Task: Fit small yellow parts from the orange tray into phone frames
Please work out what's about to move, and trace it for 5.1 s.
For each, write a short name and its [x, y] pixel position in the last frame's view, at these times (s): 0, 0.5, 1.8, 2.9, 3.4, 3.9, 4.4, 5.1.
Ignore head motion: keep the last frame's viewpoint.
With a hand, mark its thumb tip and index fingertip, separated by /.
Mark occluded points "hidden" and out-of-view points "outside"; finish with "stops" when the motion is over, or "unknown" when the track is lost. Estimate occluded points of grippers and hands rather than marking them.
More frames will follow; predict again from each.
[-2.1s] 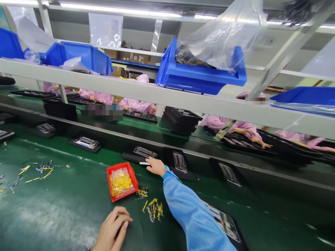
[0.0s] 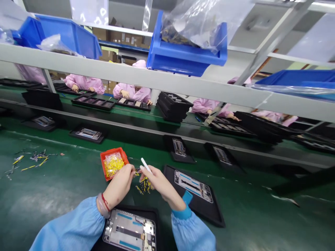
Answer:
silver tweezers: [147, 167] [145, 166] [134, 164] [134, 159] [129, 153] [162, 161] [166, 171] [171, 181]
small thin adhesive strip part: [135, 172] [132, 168] [126, 164] hidden hidden [133, 169] [141, 177] [145, 187]
left hand: [132, 172]/[135, 178] [129, 170]/[135, 167] [121, 161]/[124, 159] [114, 152]/[116, 155] [111, 145]/[111, 147] [131, 161]/[127, 164] [140, 176]/[136, 177] [139, 195]/[142, 188]
right hand: [140, 168]/[141, 176] [133, 168]/[130, 173] [130, 165]/[131, 163] [130, 161]/[128, 165] [124, 154]/[123, 157] [157, 158]/[150, 163] [150, 174]/[156, 170] [154, 186]/[161, 183]

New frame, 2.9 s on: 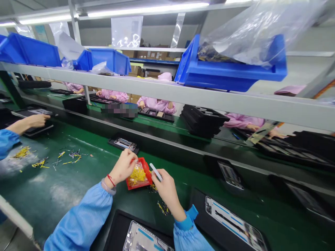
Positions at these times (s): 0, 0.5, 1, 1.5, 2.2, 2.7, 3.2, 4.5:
silver tweezers: [156, 172] [151, 164] [192, 181] [198, 195] [204, 209] [183, 241] [183, 243] outside
small thin adhesive strip part: hidden hidden [157, 183] [166, 194] [170, 207] [162, 241] [161, 239] hidden
left hand: [136, 161]/[138, 164] [135, 154]/[134, 155] [156, 174]/[150, 176] [166, 193]/[160, 193] [164, 214]/[166, 207] [157, 236]/[157, 243] [155, 236]/[157, 241] [160, 250]/[160, 250]
right hand: [152, 173]/[149, 177] [146, 165]/[145, 167] [187, 177]/[176, 181] [178, 194]/[185, 191] [182, 208]/[190, 207] [171, 244]/[176, 239] [171, 240]/[175, 243] [192, 250]/[198, 250]

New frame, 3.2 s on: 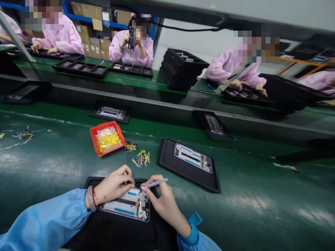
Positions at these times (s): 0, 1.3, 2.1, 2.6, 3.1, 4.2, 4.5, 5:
silver tweezers: [154, 183] [174, 189] [154, 189] [154, 188] [152, 189] [150, 195] [151, 193] [159, 193]
left hand: [132, 184]/[134, 186] [135, 193]/[137, 192] [129, 188]/[131, 191] [129, 188]/[131, 191] [128, 187]/[128, 190] [121, 204]/[130, 203] [123, 202]/[129, 202] [124, 201]/[129, 202]
right hand: [144, 185]/[147, 186] [160, 188]/[165, 186] [145, 190]/[146, 187] [143, 188]/[145, 186] [142, 189]/[143, 187] [138, 197]/[137, 194] [140, 196]/[139, 192] [148, 195]/[150, 191]

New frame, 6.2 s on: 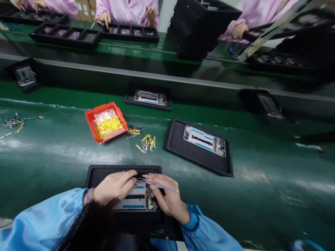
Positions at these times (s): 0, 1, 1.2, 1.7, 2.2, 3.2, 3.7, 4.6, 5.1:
silver tweezers: [160, 186] [164, 182] [165, 182] [164, 183] [183, 186] [158, 180] [157, 181] [154, 184] [160, 182]
left hand: [133, 184]/[136, 181] [127, 174]/[135, 177] [128, 175]/[135, 178] [129, 174]/[135, 177] [131, 180]/[134, 176] [122, 193]/[132, 190] [121, 191]/[132, 190] [123, 187]/[133, 186] [126, 187]/[131, 186]
right hand: [153, 186]/[147, 183] [161, 179]/[161, 182] [162, 178]/[161, 181] [161, 180]/[161, 181] [184, 181]/[169, 184] [146, 182]/[147, 181] [143, 181]/[144, 180] [141, 185]/[140, 187] [145, 181]/[148, 183]

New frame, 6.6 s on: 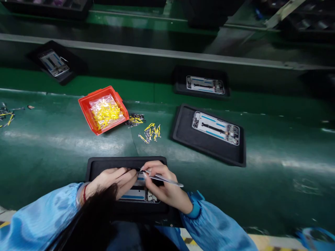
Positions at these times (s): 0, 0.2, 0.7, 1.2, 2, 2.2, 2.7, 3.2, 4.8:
silver tweezers: [163, 179] [171, 171] [176, 162] [208, 192] [173, 184] [173, 187] [173, 185] [175, 185] [174, 193]
left hand: [128, 177]/[135, 177] [129, 174]/[135, 176] [133, 170]/[134, 169] [125, 177]/[136, 172] [126, 169]/[134, 169] [127, 168]/[134, 169] [129, 168]/[134, 169] [129, 169]/[135, 171] [125, 171]/[135, 172]
right hand: [147, 176]/[150, 178] [155, 166]/[161, 169] [159, 158]/[167, 160] [198, 184]/[189, 181] [164, 182]/[169, 180] [165, 185]/[170, 181] [164, 184]/[170, 178] [165, 184]/[169, 178] [164, 192]/[161, 175]

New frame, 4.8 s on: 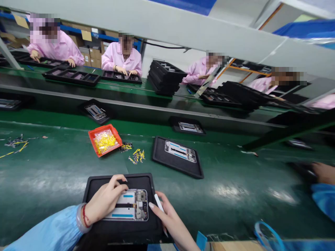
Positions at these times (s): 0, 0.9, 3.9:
black tray with phone frame: [121, 206] [159, 166] [168, 120]
silver tweezers: [160, 206] [196, 190] hidden
left hand: [119, 188]/[127, 190] [112, 170]/[119, 161] [129, 159]/[128, 160]
right hand: [151, 202]/[149, 194] [187, 180]/[180, 177] unknown

